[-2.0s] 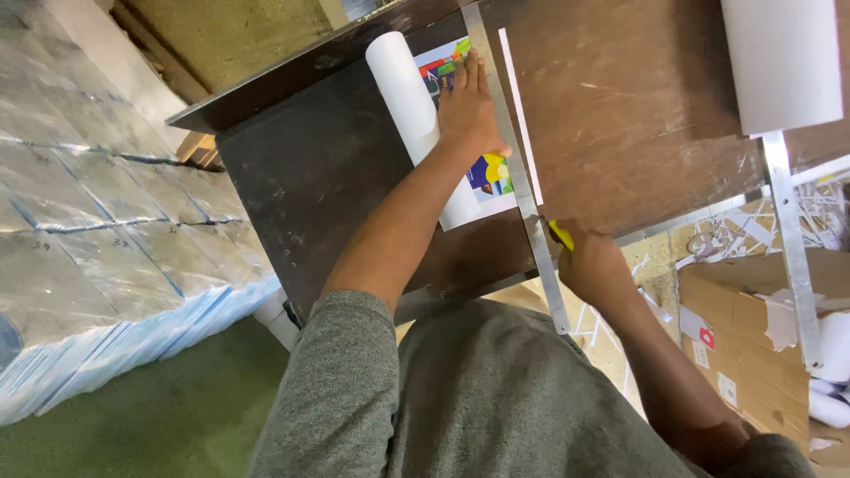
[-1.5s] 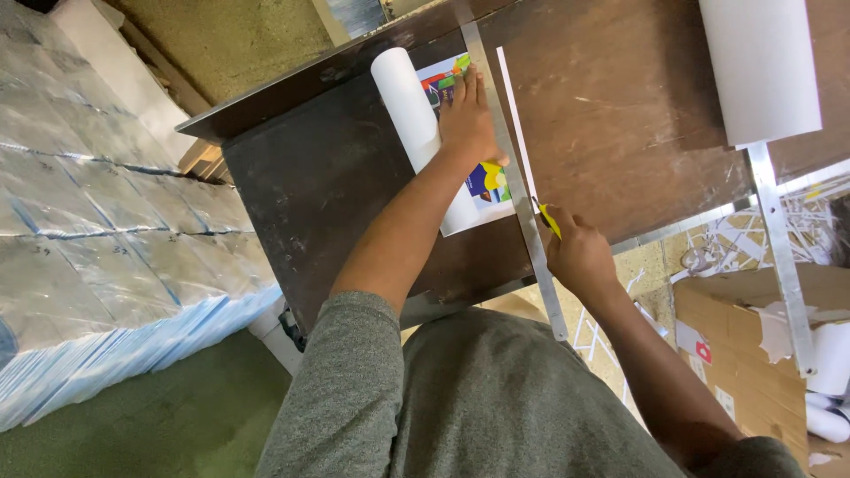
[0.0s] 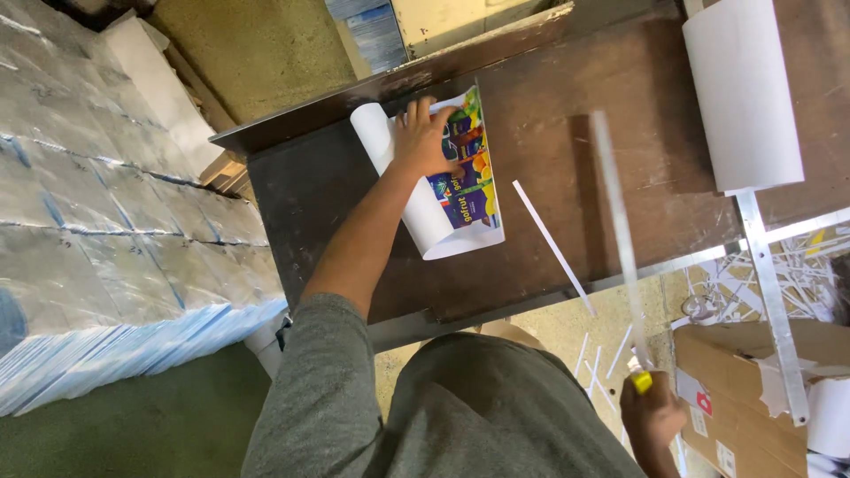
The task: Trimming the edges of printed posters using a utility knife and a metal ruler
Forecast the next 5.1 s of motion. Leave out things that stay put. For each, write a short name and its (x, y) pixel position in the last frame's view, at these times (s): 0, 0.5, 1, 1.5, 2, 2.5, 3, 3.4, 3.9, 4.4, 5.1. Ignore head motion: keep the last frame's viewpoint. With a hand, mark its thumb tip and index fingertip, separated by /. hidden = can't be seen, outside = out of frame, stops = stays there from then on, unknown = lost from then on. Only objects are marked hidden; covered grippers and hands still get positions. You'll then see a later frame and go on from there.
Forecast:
yellow utility knife: (641, 381) (633, 372) (616, 390) (613, 392) (528, 351) (523, 327) (562, 312) (594, 292) (575, 335) (549, 315) (546, 312)
short steel ruler: (620, 239) (582, 206) (515, 259) (537, 270) (483, 231) (489, 211) (490, 224) (488, 215) (495, 220) stops
printed juice poster: (436, 179) (437, 207) (424, 195) (443, 212) (443, 224) (448, 219) (450, 206) stops
left hand: (462, 173)/(453, 107) (381, 180)/(369, 196) (404, 203)/(405, 189) (453, 271)/(463, 250) (474, 302)/(473, 300) (499, 265)/(480, 238) (486, 197)/(468, 133) (485, 197)/(469, 133) (488, 194)/(467, 130) (489, 177)/(470, 124) (485, 169)/(470, 121)
right hand: (638, 372)/(643, 380) (618, 361)/(637, 355) (607, 389)/(610, 360) (598, 395)/(607, 359) (519, 349)/(528, 327) (513, 326)/(527, 313) (550, 301)/(564, 305) (575, 300)/(580, 304) (563, 339)/(570, 332) (528, 318)/(532, 324) (526, 314)/(527, 309)

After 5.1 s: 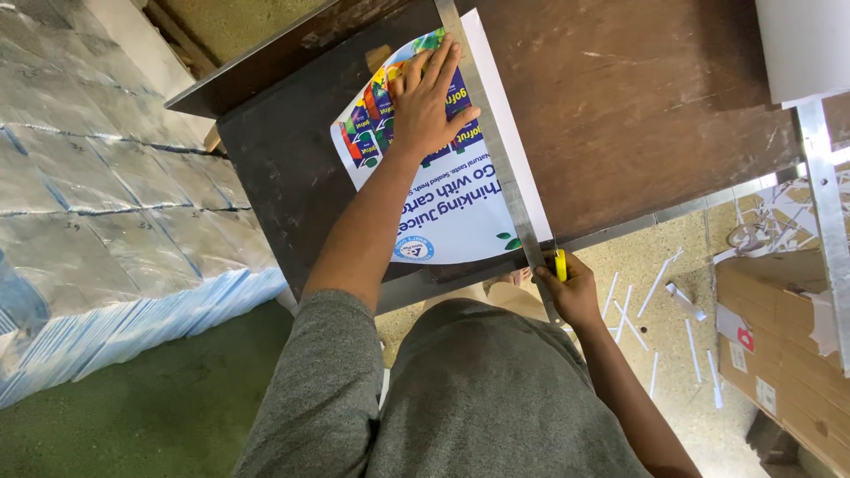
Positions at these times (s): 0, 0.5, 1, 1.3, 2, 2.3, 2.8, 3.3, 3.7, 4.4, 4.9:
yellow utility knife: (560, 266) (557, 258) (555, 256) (556, 256) (554, 256) (554, 257) (554, 256) (555, 257) (544, 253) (570, 255) (597, 207)
printed juice poster: (442, 150) (441, 150) (440, 154) (441, 153) (440, 154) (441, 153) (440, 150) (444, 149) (449, 152) (454, 155) (458, 158)
left hand: (482, 105)/(458, 45) (478, 107)/(462, 58) (487, 136)/(459, 55) (488, 135)/(458, 52) (488, 133)/(458, 51) (490, 134)/(459, 51) (491, 135)/(458, 51) (489, 136)/(463, 54) (496, 157)/(486, 85) unknown
right hand: (538, 269)/(539, 263) (538, 261)/(541, 267) (534, 260)/(539, 259) (533, 259)/(539, 257) (530, 259)/(537, 257) (530, 258)/(537, 257) (531, 258)/(537, 256) (531, 259)/(537, 258) (526, 258)/(537, 254) (558, 266)/(570, 257) (581, 248)/(590, 230)

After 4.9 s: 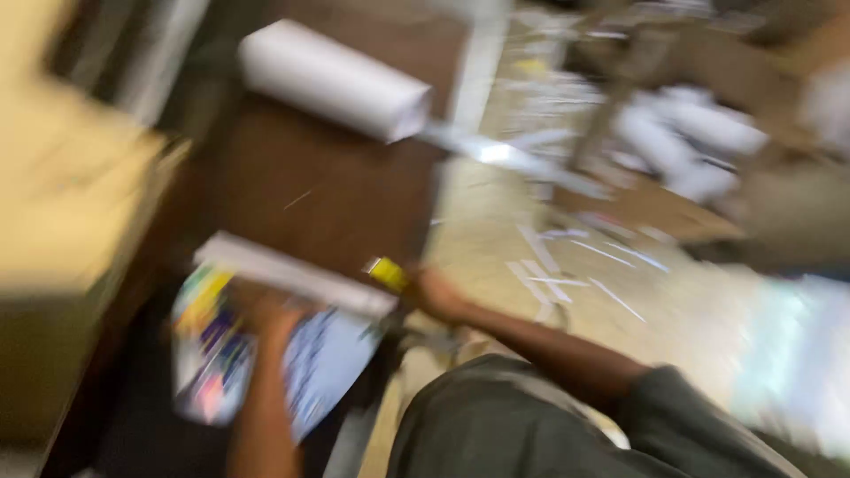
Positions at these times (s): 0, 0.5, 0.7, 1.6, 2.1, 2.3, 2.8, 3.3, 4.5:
yellow utility knife: (388, 274) (222, 251) (225, 250) (261, 274) (367, 315) (395, 324) (420, 313) (419, 328) (626, 236)
short steel ruler: (312, 300) (329, 296) (331, 294) (317, 297) (306, 297) (311, 299) (312, 299) (335, 283) (385, 250)
printed juice poster: (279, 339) (281, 340) (286, 339) (273, 344) (265, 349) (262, 352) (268, 352) (271, 341) (599, 201)
wide white paper strip: hidden hidden hidden hidden (242, 315) (242, 315) (364, 319) hidden hidden
left hand: (317, 315)/(265, 268) (313, 304)/(243, 285) (326, 312)/(244, 286) (316, 311)/(236, 287) (315, 311)/(237, 287) (315, 312)/(236, 287) (316, 314)/(236, 289) (213, 357)/(143, 357) (548, 312)/(544, 269)
right hand: (407, 302)/(402, 287) (234, 257)/(214, 244) (236, 255)/(218, 246) (274, 277)/(261, 272) (383, 319)/(364, 311) (413, 330)/(393, 321) (441, 326)/(421, 310) (423, 336)/(424, 323) (612, 237)/(608, 232)

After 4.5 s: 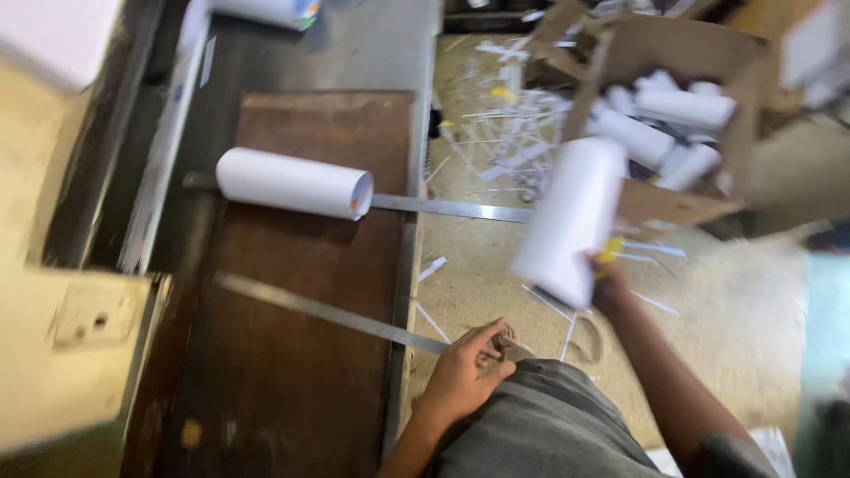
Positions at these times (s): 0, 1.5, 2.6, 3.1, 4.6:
yellow utility knife: (610, 250) (486, 196) (410, 316) (413, 315) (453, 374)
short steel ruler: (356, 323) (363, 306) (363, 306) (339, 298) (357, 376)
printed juice poster: (295, 183) (292, 235) outside (239, 455) (278, 393)
long steel ruler: (405, 203) (369, 191) (357, 200) stops
left hand: (510, 365)/(503, 319) (309, 300)/(325, 304) outside/(340, 464) (247, 465)/(190, 440) (347, 406)/(337, 388)
right hand: (595, 254)/(591, 248) (479, 212)/(497, 193) (422, 324)/(417, 308) (423, 326)/(420, 311) (453, 375)/(429, 363)

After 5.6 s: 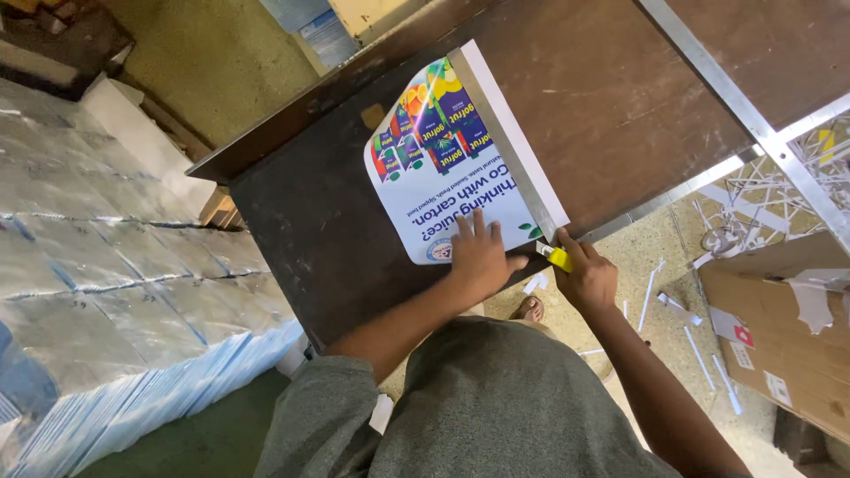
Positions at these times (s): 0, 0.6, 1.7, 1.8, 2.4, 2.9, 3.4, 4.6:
yellow utility knife: (558, 258) (589, 254) (582, 241) stops
short steel ruler: (518, 166) (527, 187) (523, 178) stops
left hand: (523, 251)/(494, 231) (510, 136)/(471, 78) (503, 130)/(468, 73) (501, 129)/(470, 73) (503, 136)/(475, 76) (504, 138)/(474, 77) (503, 138)/(473, 76) (500, 146)/(475, 79)
right hand: (557, 253)/(558, 232) (568, 262)/(584, 268) (563, 251)/(580, 262) (564, 254)/(577, 262) (558, 252)/(567, 255) stops

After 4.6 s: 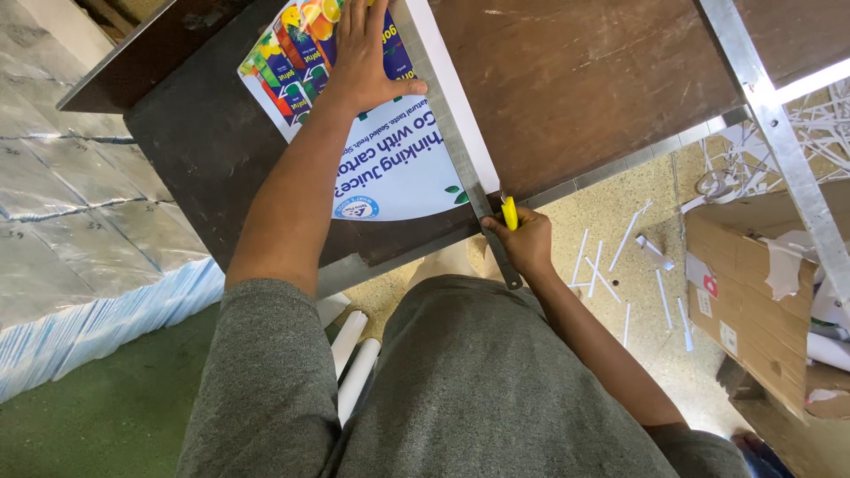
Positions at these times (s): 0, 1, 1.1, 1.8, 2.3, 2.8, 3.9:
yellow utility knife: (510, 212) (511, 212) (511, 213) (509, 213) (509, 212) (509, 210) outside
short steel ruler: (450, 135) (452, 134) (451, 135) (452, 135) (451, 136) (445, 125) (422, 131)
printed juice poster: (372, 109) (373, 105) (373, 106) (373, 106) (373, 106) (373, 102) (350, 110)
left hand: (429, 84)/outside (429, 82)/outside (428, 83)/outside (428, 83)/outside (427, 83)/outside (429, 83)/(397, 16) (391, 53)/(368, 12)
right hand: (483, 221)/(495, 222) (484, 219)/(496, 222) (485, 220)/(500, 228) (483, 220)/(498, 228) (484, 220)/(495, 226) (484, 219)/(499, 227) outside

